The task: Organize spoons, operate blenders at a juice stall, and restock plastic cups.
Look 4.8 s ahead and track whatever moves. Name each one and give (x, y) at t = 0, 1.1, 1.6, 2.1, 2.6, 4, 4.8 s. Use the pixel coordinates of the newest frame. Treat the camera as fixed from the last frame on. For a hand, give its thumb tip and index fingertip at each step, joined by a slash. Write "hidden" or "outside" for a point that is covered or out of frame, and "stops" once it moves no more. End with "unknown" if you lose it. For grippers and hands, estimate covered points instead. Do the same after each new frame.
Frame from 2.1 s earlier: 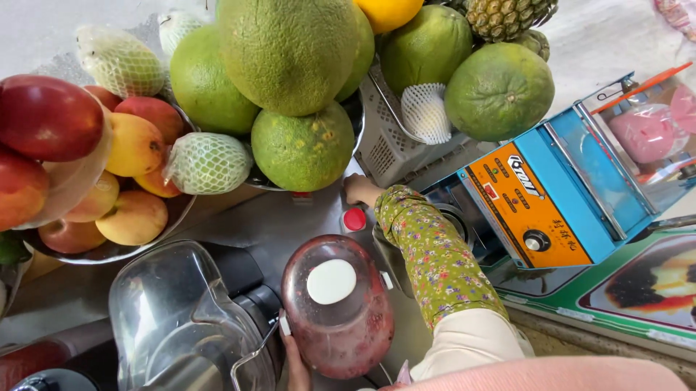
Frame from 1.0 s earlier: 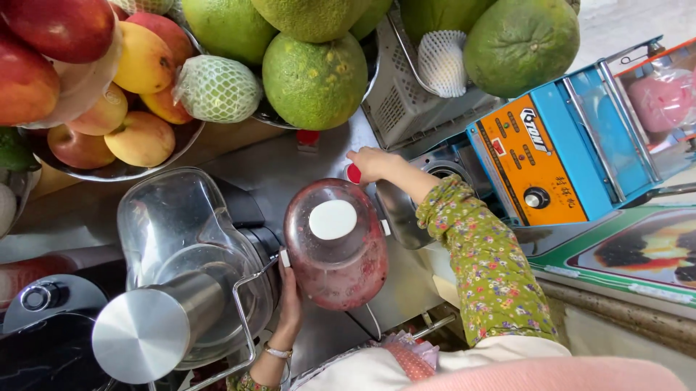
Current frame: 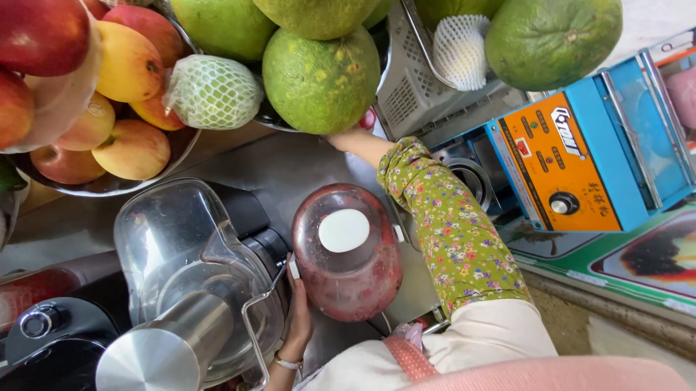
blue and orange cup sealing machine: (565, 161) (565, 161) (581, 161) (574, 151) stops
red-tinted food chopper with white knob: (346, 252) (353, 275) (381, 272) stops
left hand: (297, 280)/(290, 256) (309, 311)/(303, 281) (470, 181)/(468, 155) (466, 138)/(471, 136) (465, 131)/(473, 126) (504, 92)/(485, 50) (535, 89)/(503, 40)
right hand: (324, 139)/(317, 129) (413, 285)/(407, 261) (515, 215)/(527, 206) (517, 212)/(528, 208) (521, 210)/(524, 207) outside outside

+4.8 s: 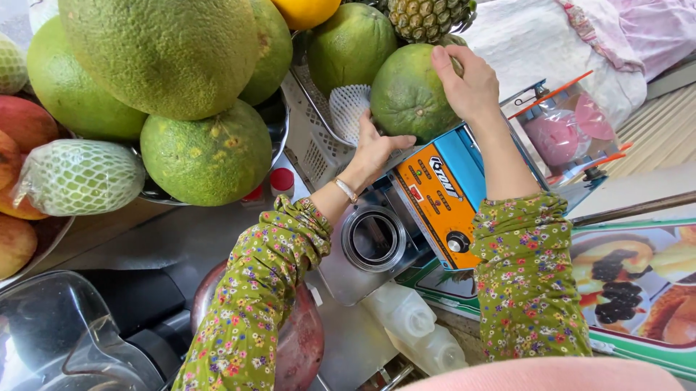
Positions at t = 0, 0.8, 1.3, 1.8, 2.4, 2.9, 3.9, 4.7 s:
round dark green papaya: (416, 93) (359, 83) (323, 104) (319, 109) (322, 117) (404, 93) (415, 98) (425, 203)
left hand: (411, 143)/(380, 103) (371, 139)/(322, 109) (341, 152)/(279, 133) (347, 158)/(297, 138) (347, 175)/(300, 143) (388, 169)/(361, 123) (373, 183)/(357, 153) (384, 273)/(366, 236)
right hand: (437, 53)/(447, 53) (400, 60)/(395, 31) (344, 75)/(340, 43) (385, 57)/(381, 56) (353, 76)/(343, 65) (452, 23)/(414, 50) (481, 35)/(454, 44) (524, 226)/(526, 199)

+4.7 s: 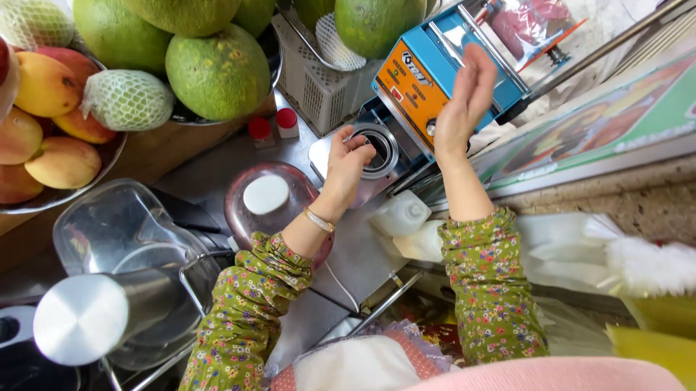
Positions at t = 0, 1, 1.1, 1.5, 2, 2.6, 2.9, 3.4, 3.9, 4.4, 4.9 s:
round dark green papaya: (377, 20) (377, 20) (377, 20) (377, 20) (377, 20) (377, 20) (377, 20) (377, 20) (377, 20) outside outside
left hand: (370, 149)/(354, 127) (340, 236)/(339, 216) (341, 236)/(340, 217) (353, 233)/(354, 215) (368, 265)/(369, 247) (360, 276)/(363, 259) (353, 280)/(356, 264) (354, 266)/(356, 248) (348, 99)/(336, 87) (333, 19)/(352, 30) (300, 35)/(332, 24)
right hand: (465, 67)/(467, 48) (488, 131)/(464, 140) (485, 132)/(465, 136) (480, 135)/(463, 134) (468, 147)/(449, 146) (429, 175)/(431, 164) (413, 188)/(425, 165) (396, 191)/(407, 164) outside outside (356, 5)/outside

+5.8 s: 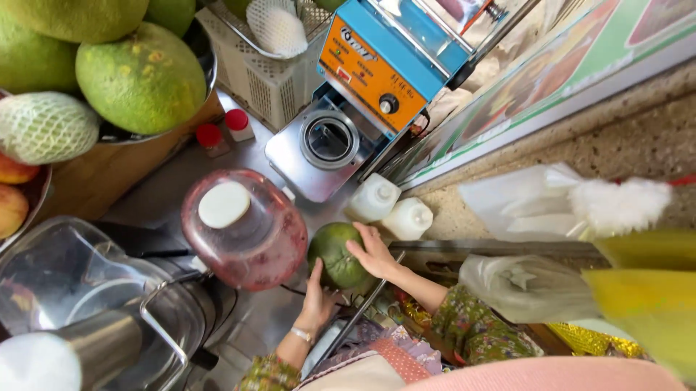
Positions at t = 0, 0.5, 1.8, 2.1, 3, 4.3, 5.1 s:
blue and orange cup sealing machine: (386, 67) (386, 67) (376, 48) (375, 55) (370, 61) (369, 49) (367, 33)
left hand: (323, 264)/(328, 260) (333, 124)/(319, 104) (308, 37)/(319, 46) (302, 52)/(312, 60) (312, 43)/(322, 49) (294, 90)/(293, 84) (301, 80)/(299, 73)
right hand: (349, 243)/(354, 224) (470, 102)/(461, 102) (434, 123)/(423, 125) (419, 138)/(409, 139) (397, 104)/(392, 108) (345, 162)/(346, 153) (351, 153)/(356, 147)

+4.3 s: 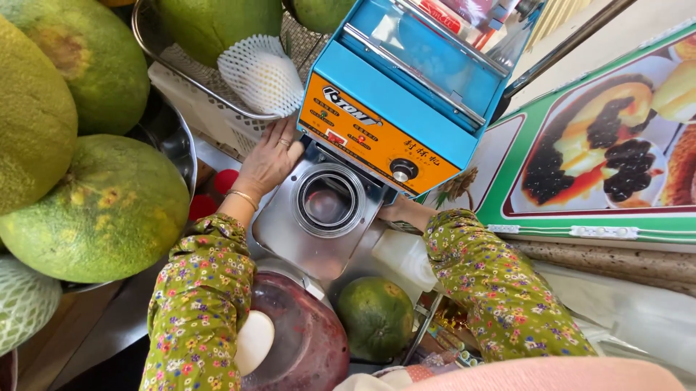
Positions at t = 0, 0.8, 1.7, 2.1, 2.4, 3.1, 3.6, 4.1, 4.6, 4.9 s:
blue and orange cup sealing machine: (397, 114) (400, 104) (411, 99) (403, 87) (400, 81) (391, 119) stops
round dark green papaya: (373, 318) (373, 318) (373, 318) (373, 318) (373, 318) (373, 318) (382, 340) (382, 216) outside outside
left hand: (296, 150)/(292, 143) (301, 134)/(298, 126) (300, 130)/(296, 106) (292, 128)/(290, 117) (285, 151)/(283, 139) (383, 384)/(381, 377) (346, 371)/(357, 345) (268, 372)/(290, 242) (212, 37)/(232, 34) (245, 73)/(214, 47)
right hand: (364, 208)/(362, 195) (370, 198)/(374, 187) (374, 192)/(379, 176) (376, 191)/(372, 183) (383, 201)/(387, 190) (392, 363)/(389, 329) (411, 320)/(397, 301) (674, 175)/(532, 74) outside outside

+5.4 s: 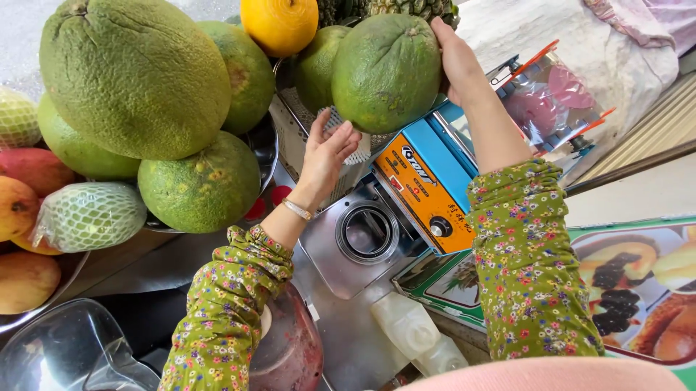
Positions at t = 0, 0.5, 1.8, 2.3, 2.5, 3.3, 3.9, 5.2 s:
round dark green papaya: (386, 73) (388, 72) (301, 130) (305, 137) (326, 115) (387, 73) (398, 68) (394, 72)
left hand: (347, 129)/(331, 105) (353, 120)/(337, 101) (286, 179)/(293, 177) (269, 171)/(292, 160) (281, 153)/(303, 148) (348, 104)/(337, 104) (356, 112)/(351, 104) (333, 131)/(327, 123)
right hand: (438, 17)/(410, 30) (434, 16)/(405, 21) (305, 106)/(309, 73) (309, 109)/(313, 81) (338, 70)/(336, 59) (438, 7)/(413, 16) (432, 14)/(423, 14) (417, 11)/(428, 8)

